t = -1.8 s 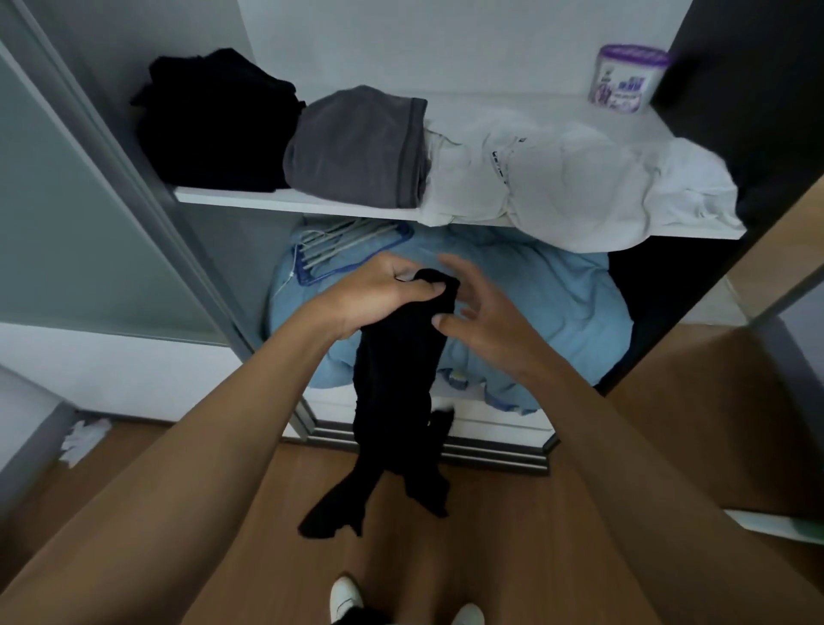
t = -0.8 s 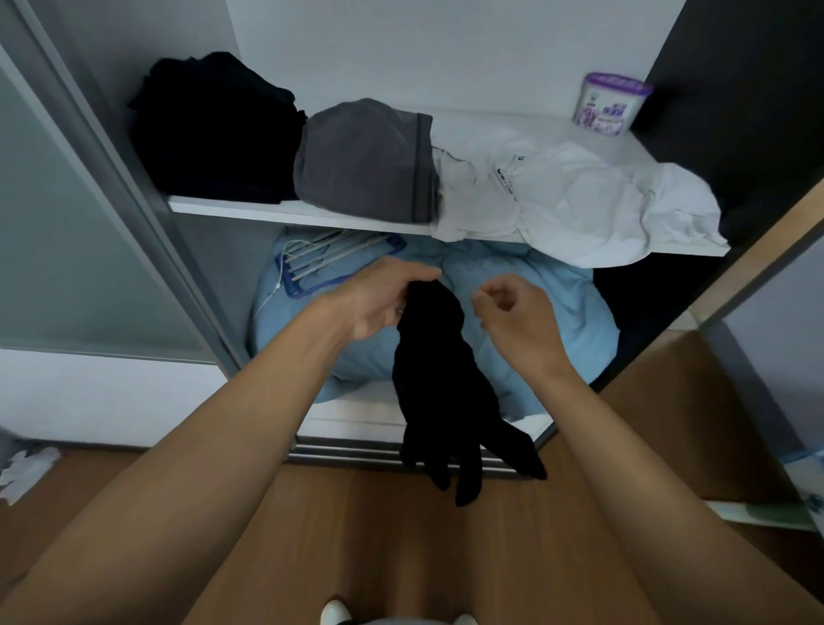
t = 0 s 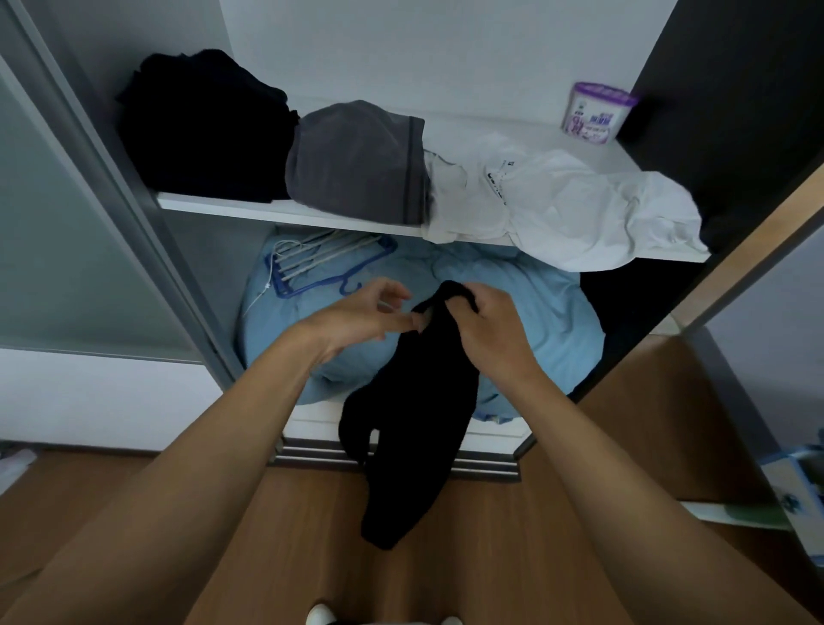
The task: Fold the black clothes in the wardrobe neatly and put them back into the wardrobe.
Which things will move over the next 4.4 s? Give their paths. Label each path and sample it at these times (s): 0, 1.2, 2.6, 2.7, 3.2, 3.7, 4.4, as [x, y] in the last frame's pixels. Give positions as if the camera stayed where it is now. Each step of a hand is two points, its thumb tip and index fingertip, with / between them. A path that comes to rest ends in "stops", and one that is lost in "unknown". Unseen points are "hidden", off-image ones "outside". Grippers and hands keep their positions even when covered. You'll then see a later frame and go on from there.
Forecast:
black shirt: [418, 410] [401, 395] [418, 449] [418, 435] [425, 432] [408, 468] [407, 434]
left hand: [416, 319]/[414, 304] [365, 328]/[343, 338] [429, 360]/[425, 388] [430, 360]/[427, 388] [434, 398]/[432, 394] [431, 377]/[429, 395] [405, 400]/[391, 400]
right hand: [453, 296]/[450, 319] [501, 364]/[504, 379] [443, 376]/[435, 369] [443, 372]/[432, 368] [451, 373]/[442, 392] [431, 382]/[443, 374] [412, 361]/[423, 377]

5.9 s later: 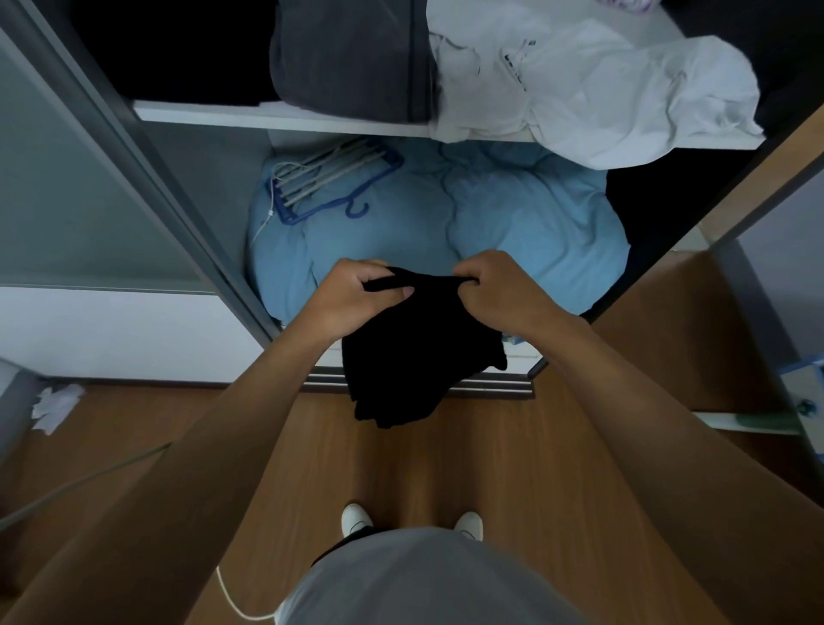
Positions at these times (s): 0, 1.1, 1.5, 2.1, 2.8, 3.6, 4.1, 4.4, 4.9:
black shirt: [415, 341] [428, 353] [430, 350] [413, 343] [390, 351] [421, 384] [413, 388] [422, 380] [439, 359]
left hand: [407, 291]/[413, 286] [362, 382]/[360, 389] [359, 375]/[378, 365] [319, 345]/[327, 350] [281, 319]/[298, 317] [326, 316]/[324, 330] [364, 343]/[380, 337] [389, 335]/[406, 337] [413, 318]/[424, 318]
right hand: [470, 288]/[481, 296] [430, 278]/[431, 289] [423, 281]/[444, 295] [451, 270]/[480, 290] [475, 298]/[435, 306] [396, 351]/[407, 354] [378, 326]/[387, 336] [381, 317]/[383, 316] [472, 261]/[443, 300]

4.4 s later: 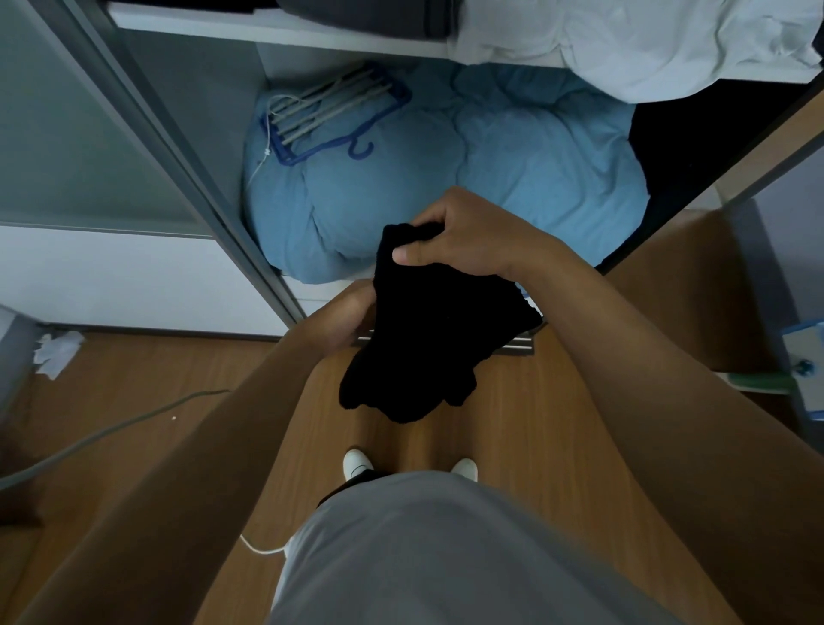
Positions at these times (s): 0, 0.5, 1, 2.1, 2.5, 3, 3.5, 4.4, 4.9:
black shirt: [434, 325] [451, 305] [415, 308] [402, 305] [443, 332] [426, 316] [428, 315] [431, 304] [430, 301]
left hand: [400, 278]/[417, 281] [426, 259]/[436, 262] [389, 240]/[397, 254] [387, 228]/[410, 251] [422, 301]/[430, 290] [407, 271]/[415, 276] [394, 256]/[406, 270] [389, 256]/[394, 267] [350, 237]/[356, 240]
right hand: [394, 256]/[396, 255] [491, 199]/[458, 241] [467, 262]/[462, 270] [411, 296]/[430, 264] [450, 262]/[447, 268] [455, 280]/[448, 282] [503, 244]/[483, 257] [480, 286]/[481, 272] [475, 280]/[471, 265]

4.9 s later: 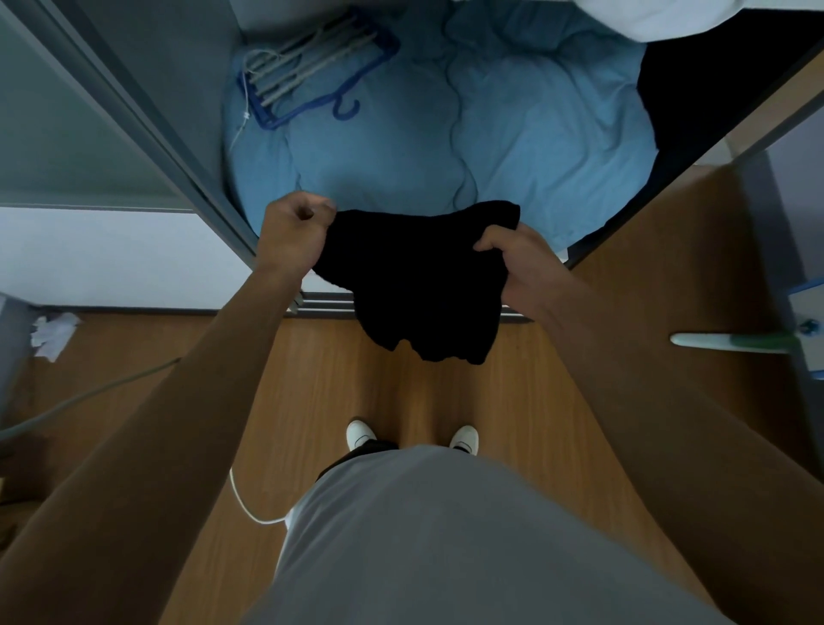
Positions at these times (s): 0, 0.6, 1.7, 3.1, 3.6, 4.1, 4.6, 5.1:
black shirt: [422, 273] [428, 309] [448, 287] [427, 282] [382, 228] outside outside outside
left hand: [334, 206]/[340, 209] [411, 277]/[416, 265] [389, 262]/[391, 272] [387, 243]/[401, 244] [317, 241]/[329, 206] outside outside outside
right hand: [470, 249]/[464, 232] [458, 230]/[452, 227] [489, 219]/[485, 234] [478, 262]/[457, 258] [449, 192]/[435, 201] outside outside outside

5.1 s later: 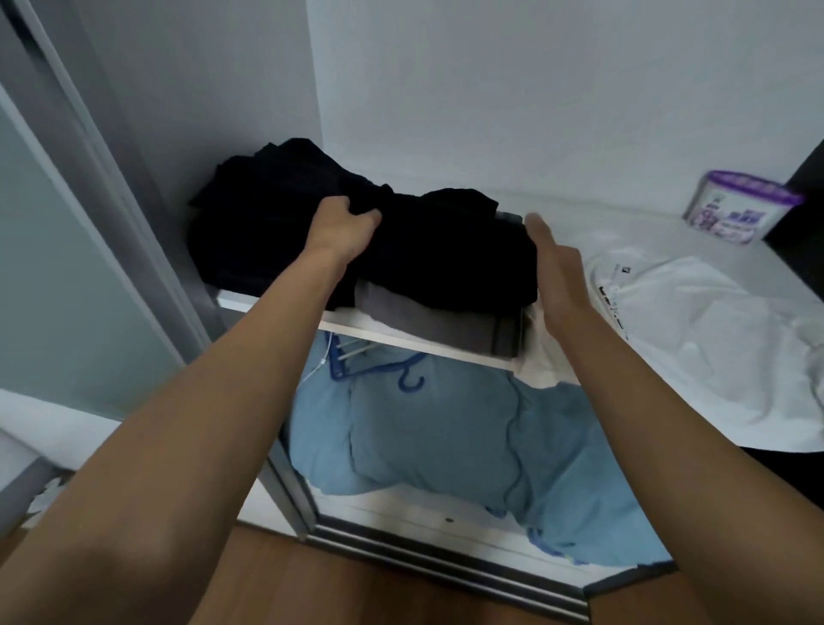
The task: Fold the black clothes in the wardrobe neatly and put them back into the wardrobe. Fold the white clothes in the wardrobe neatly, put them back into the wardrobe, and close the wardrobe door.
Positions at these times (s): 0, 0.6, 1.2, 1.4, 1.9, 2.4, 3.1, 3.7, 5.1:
black shirt: [440, 251] [449, 237] [438, 242] stops
white printed T-shirt: [702, 341] [702, 341] [702, 341] [702, 341] [695, 334] [670, 495] outside outside outside
left hand: [378, 212]/[373, 218] [423, 170]/[416, 170] [440, 217]/[440, 201] [500, 272]/[527, 268] [563, 396]/[548, 413] [657, 507]/[653, 483] outside [478, 592]/[471, 605] [436, 566]/[459, 602]
right hand: [518, 216]/[510, 256] [509, 195]/[524, 179] [486, 260]/[492, 240] [586, 318]/[622, 316] [637, 369]/[653, 385] [691, 616]/outside outside/[604, 591] [550, 595]/outside outside

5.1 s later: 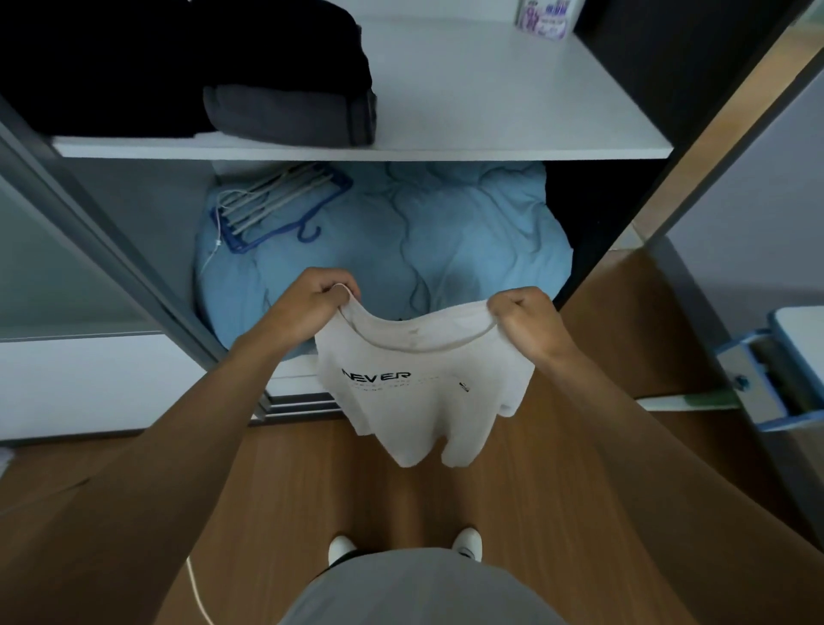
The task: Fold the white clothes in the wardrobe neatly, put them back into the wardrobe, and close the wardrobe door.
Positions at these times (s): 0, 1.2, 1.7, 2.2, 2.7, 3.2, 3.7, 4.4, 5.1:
white printed T-shirt: [418, 380] [429, 356] [431, 391] [429, 373] [426, 360] [431, 380] [429, 379] [431, 374] [418, 370]
left hand: [336, 298]/[354, 307] [304, 294]/[323, 292] [356, 372]/[352, 358] [377, 310]/[338, 326] [419, 289]/[416, 312] [417, 315]/[430, 299] [413, 317]/[431, 303] [378, 326]/[384, 321] [387, 304]/[398, 305]
right hand: [493, 305]/[512, 322] [501, 307]/[521, 318] [481, 330]/[506, 324] [519, 297]/[529, 312] [438, 307]/[431, 322] [449, 334]/[415, 314] [454, 281]/[463, 271] [454, 293]/[432, 297] [442, 326]/[444, 325]

